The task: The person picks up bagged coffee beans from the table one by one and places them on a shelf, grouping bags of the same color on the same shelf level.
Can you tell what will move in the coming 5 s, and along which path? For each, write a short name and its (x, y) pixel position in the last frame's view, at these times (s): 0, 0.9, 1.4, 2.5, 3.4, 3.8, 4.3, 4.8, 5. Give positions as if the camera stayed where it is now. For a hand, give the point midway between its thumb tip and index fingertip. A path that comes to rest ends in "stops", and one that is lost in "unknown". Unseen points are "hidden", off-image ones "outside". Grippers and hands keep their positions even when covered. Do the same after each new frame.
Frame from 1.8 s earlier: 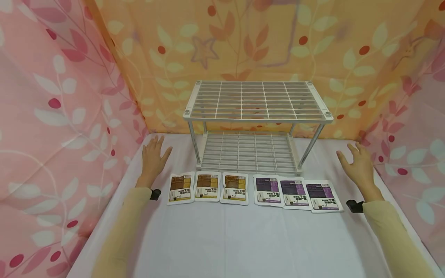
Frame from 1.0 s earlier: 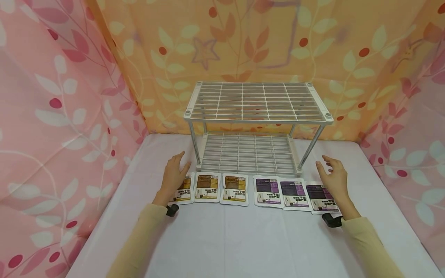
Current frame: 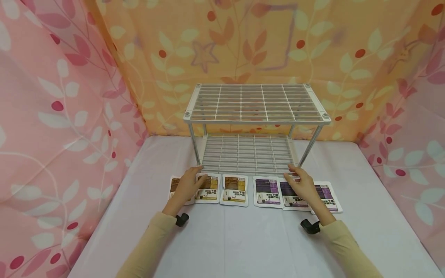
yellow-brown coffee bag: (234, 189) (234, 189) (234, 190) (244, 181) (267, 166) (276, 158) (290, 147) (297, 136) (297, 131)
left hand: (204, 173) (220, 183) (226, 186) (237, 183) (259, 171) (267, 165) (279, 159) (285, 150) (287, 147)
right hand: (287, 171) (256, 181) (245, 190) (254, 185) (277, 171) (286, 165) (300, 159) (307, 150) (308, 145)

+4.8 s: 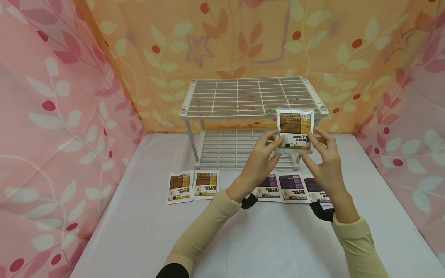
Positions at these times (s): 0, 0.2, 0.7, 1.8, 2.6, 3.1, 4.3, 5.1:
yellow-brown coffee bag: (295, 130) (295, 125) (297, 114) (299, 100) stops
left hand: (283, 145) (285, 141) (289, 129) (293, 108) (293, 110) (285, 116) (258, 142) (237, 156)
right hand: (305, 144) (306, 139) (309, 127) (312, 107) (310, 107) (304, 116) (275, 143) (252, 157)

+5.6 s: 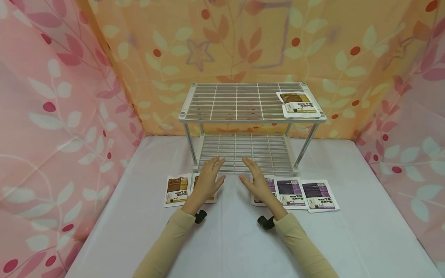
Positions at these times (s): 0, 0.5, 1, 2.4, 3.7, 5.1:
yellow-brown coffee bag: (203, 188) (203, 188) (203, 188) (217, 187) (232, 170) (246, 147)
left hand: (224, 168) (214, 177) (208, 180) (215, 185) (228, 177) (240, 160)
right hand: (240, 168) (231, 178) (220, 186) (226, 189) (241, 179) (255, 161)

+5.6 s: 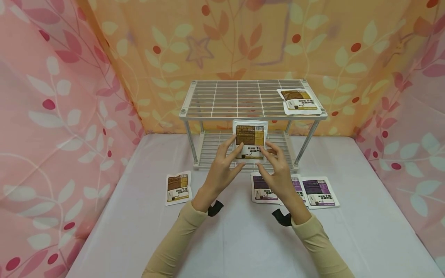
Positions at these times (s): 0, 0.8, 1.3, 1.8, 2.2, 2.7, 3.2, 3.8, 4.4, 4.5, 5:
yellow-brown coffee bag: (250, 141) (251, 127) (251, 119) (251, 115) (250, 112) (250, 109) (250, 105) stops
left hand: (243, 155) (245, 144) (245, 135) (245, 127) (244, 123) (244, 117) (245, 114) (247, 112) (244, 113) (243, 114) (235, 124)
right hand: (258, 157) (261, 144) (262, 134) (262, 127) (261, 123) (260, 118) (260, 114) (258, 112) (255, 115) (254, 117) (249, 127)

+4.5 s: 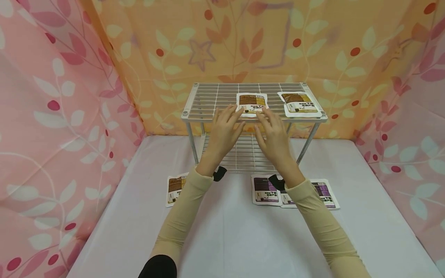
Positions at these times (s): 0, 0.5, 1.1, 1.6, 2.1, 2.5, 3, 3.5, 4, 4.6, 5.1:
left hand: (244, 116) (237, 126) (225, 139) (214, 149) (204, 157) (197, 164) (186, 173) (173, 179) (171, 186) (173, 186) (175, 188)
right hand: (255, 119) (250, 129) (239, 143) (229, 154) (219, 164) (212, 172) (205, 181) (196, 189) (192, 192) (190, 195) (191, 195)

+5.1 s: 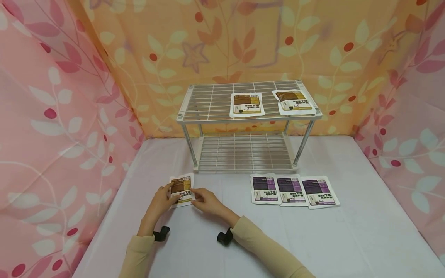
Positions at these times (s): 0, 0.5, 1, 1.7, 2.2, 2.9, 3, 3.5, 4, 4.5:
yellow-brown coffee bag: (181, 190) (182, 187) (186, 182) (190, 172) (193, 165) (194, 153) (193, 151) (194, 141) (195, 132) (196, 123)
left hand: (174, 190) (176, 189) (180, 187) (184, 180) (186, 173) (188, 165) (188, 163) (189, 154) (189, 147) (191, 139)
right hand: (190, 197) (191, 195) (196, 192) (201, 184) (204, 177) (206, 167) (206, 165) (207, 156) (209, 146) (209, 136)

